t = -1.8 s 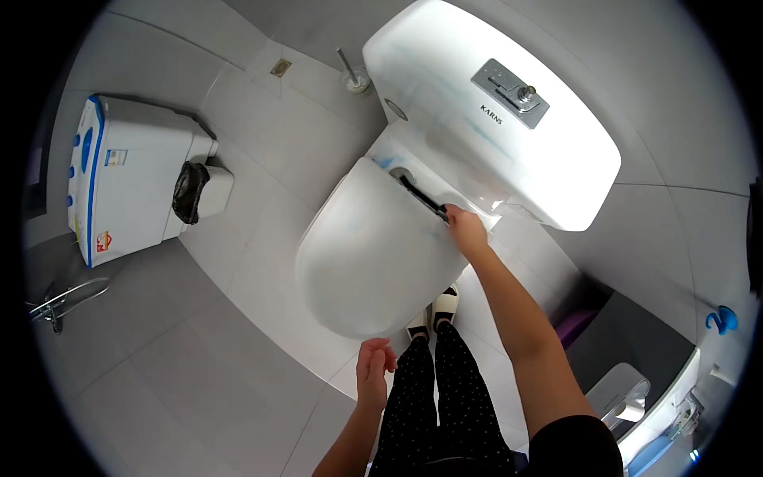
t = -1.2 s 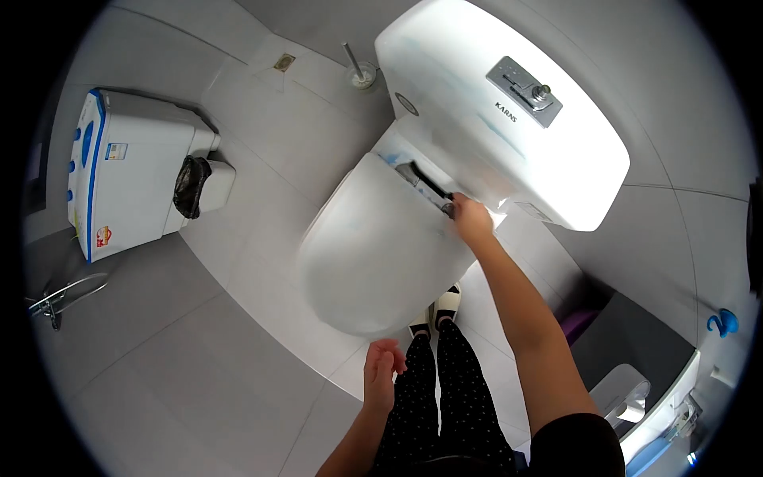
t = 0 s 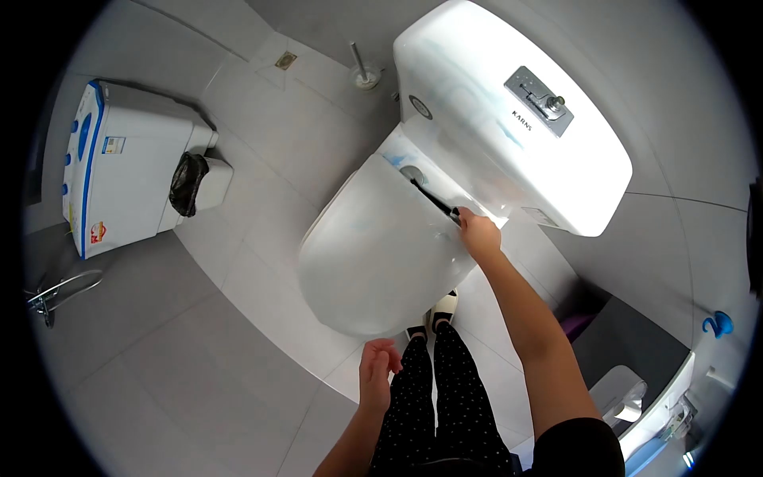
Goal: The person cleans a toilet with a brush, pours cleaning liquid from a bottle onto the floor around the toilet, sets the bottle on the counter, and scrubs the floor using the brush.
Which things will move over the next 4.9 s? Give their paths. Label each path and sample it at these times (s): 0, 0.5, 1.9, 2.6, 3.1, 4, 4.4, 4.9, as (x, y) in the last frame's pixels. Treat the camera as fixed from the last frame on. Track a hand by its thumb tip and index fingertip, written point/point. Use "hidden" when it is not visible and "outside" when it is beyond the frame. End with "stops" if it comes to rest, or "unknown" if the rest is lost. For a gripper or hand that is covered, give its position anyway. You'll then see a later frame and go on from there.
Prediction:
black crevice brush: (444, 207) (441, 202) (454, 210) (478, 214) (467, 218) (474, 223) (462, 205) (479, 218)
left hand: (382, 349)/(392, 341) (384, 344)/(394, 335) (393, 347)/(404, 339) (394, 352)/(403, 344) (398, 356)/(407, 348) (377, 365)/(386, 356) (381, 354)/(391, 348) (388, 348)/(398, 339)
right hand: (464, 218)/(461, 211) (460, 213)/(458, 207) (483, 226)/(479, 223) (493, 233)/(487, 226) (487, 226)/(480, 218) (495, 232)/(490, 226) (474, 214)/(472, 214) (499, 229)/(494, 222)

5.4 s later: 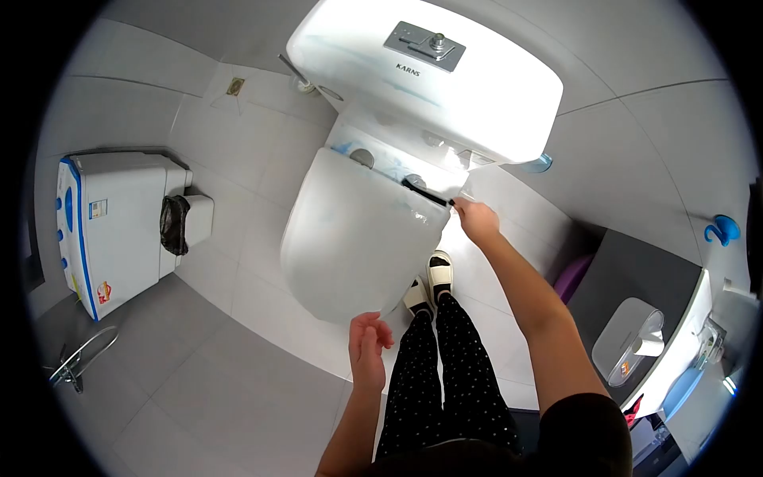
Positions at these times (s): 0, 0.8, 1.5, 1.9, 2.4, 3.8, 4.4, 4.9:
black crevice brush: (438, 199) (431, 193) (457, 210) (445, 205) (447, 195) (462, 216) (466, 208) (465, 208)
left hand: (369, 323)/(378, 314) (395, 325)/(402, 316) (396, 326)/(404, 319) (423, 319)/(430, 310) (431, 315)/(437, 306) unknown
right hand: (459, 204)/(457, 202) (455, 201)/(450, 197) (474, 219)/(472, 212) (466, 212)/(464, 207) (469, 201)/(466, 194) (479, 225)/(477, 219) (484, 218)/(482, 211) (480, 218)/(479, 213)

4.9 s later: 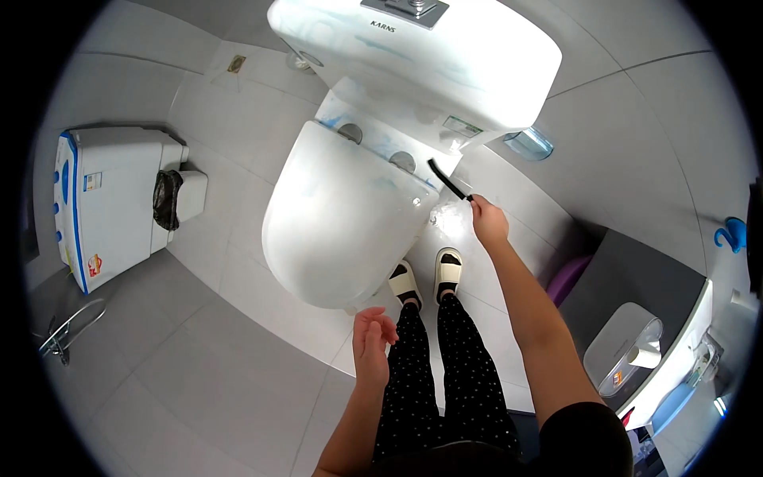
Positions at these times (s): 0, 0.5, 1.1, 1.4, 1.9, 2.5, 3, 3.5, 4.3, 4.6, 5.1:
black crevice brush: (457, 191) (475, 215) (476, 231) (455, 205) (454, 214) (457, 187) (451, 207) (464, 206) (492, 219) (490, 230) (459, 230)
left hand: (374, 318)/(382, 309) (371, 325)/(379, 316) (355, 340)/(365, 329) (345, 338)/(354, 329) (365, 324)/(374, 315) (394, 314)/(403, 305) (410, 309)/(417, 300) (415, 316)/(421, 308) (397, 327)/(405, 318) unknown
right hand: (471, 202)/(471, 198) (484, 229)/(484, 224) (486, 248)/(479, 247) (473, 218)/(473, 212) (473, 226)/(471, 218) (473, 200)/(472, 193) (471, 214)/(468, 207) (480, 218)/(478, 211) (501, 235)/(498, 231) (495, 247)/(496, 241) (463, 242)/(463, 234)

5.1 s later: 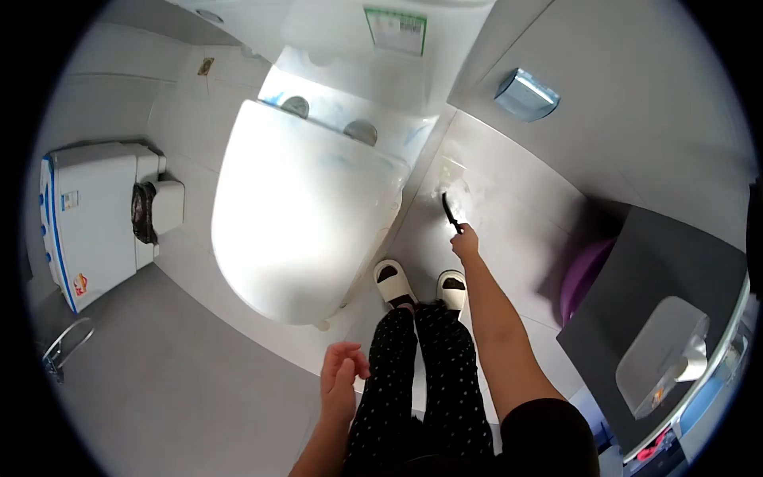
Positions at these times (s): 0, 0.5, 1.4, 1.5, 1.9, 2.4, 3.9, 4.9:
black crevice brush: (453, 219) (456, 218) (503, 248) (503, 247) (497, 241) (459, 242) (418, 130) (379, 124)
left hand: (348, 355)/(356, 343) (374, 354)/(376, 338) (305, 396)/(309, 378) (272, 407)/(273, 388) (228, 411)/(241, 394) (259, 412)/(273, 396) (264, 383)/(272, 362) (227, 378)/(229, 361)
right hand: (459, 233)/(458, 224) (460, 235)/(464, 220) (505, 276)/(503, 269) (509, 277)/(507, 267) (506, 268)/(502, 267) (474, 264)/(471, 261) (439, 140)/(453, 146) (405, 133)/(418, 133)

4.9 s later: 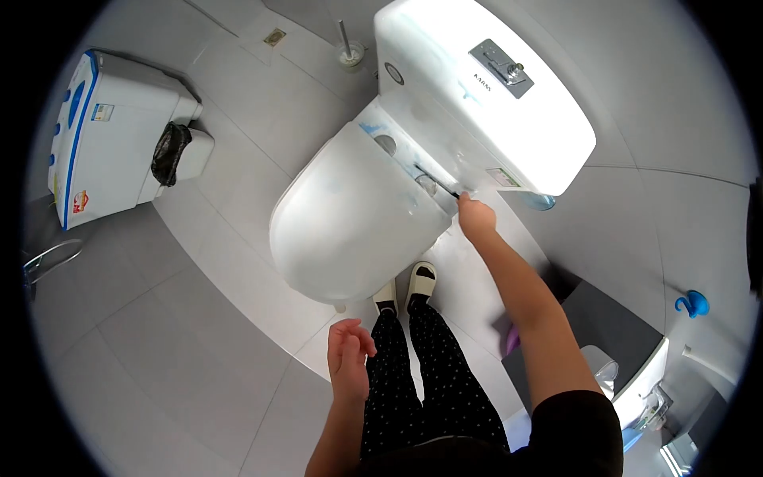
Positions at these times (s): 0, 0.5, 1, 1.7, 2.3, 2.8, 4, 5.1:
black crevice brush: (445, 187) (464, 203) (384, 120) (379, 133) (383, 138) (482, 216) (459, 227) (496, 320)
right hand: (460, 201)/(466, 202) (473, 218)/(473, 231) (383, 131)/(386, 145) (385, 141)/(385, 151) (386, 145)/(384, 158) (484, 227)/(486, 246) (465, 239)/(464, 251) (496, 330)/(488, 333)

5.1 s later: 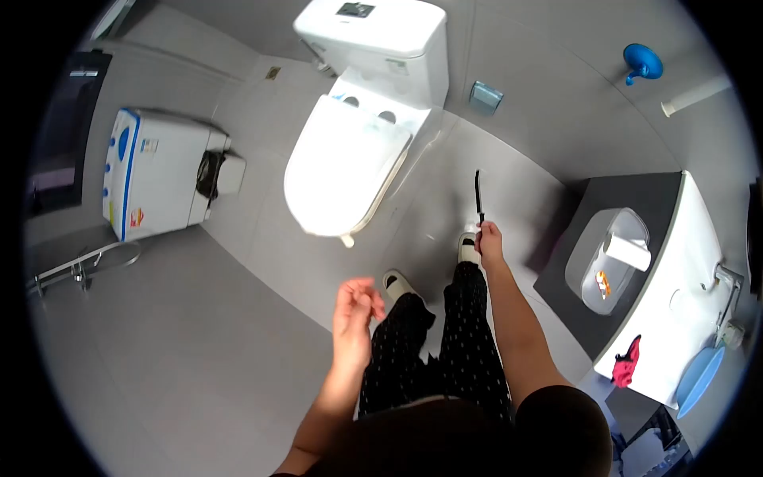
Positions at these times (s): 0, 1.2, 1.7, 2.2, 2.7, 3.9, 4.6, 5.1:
black crevice brush: (479, 206) (460, 213) (479, 230) (540, 245) (551, 266) (601, 421) (600, 456) (590, 463)
left hand: (363, 289)/(371, 280) (187, 413)/(180, 389) (215, 466)/(207, 443) outside outside (572, 440)/(573, 439) (596, 449)/(597, 449) (588, 457)/(590, 457)
right hand: (484, 218)/(477, 223) (468, 230)/(454, 231) (489, 242)/(478, 243) (544, 259)/(534, 258) (555, 277)/(546, 277) (588, 433)/(587, 427) (649, 362)/(652, 359) (651, 354)/(656, 350)

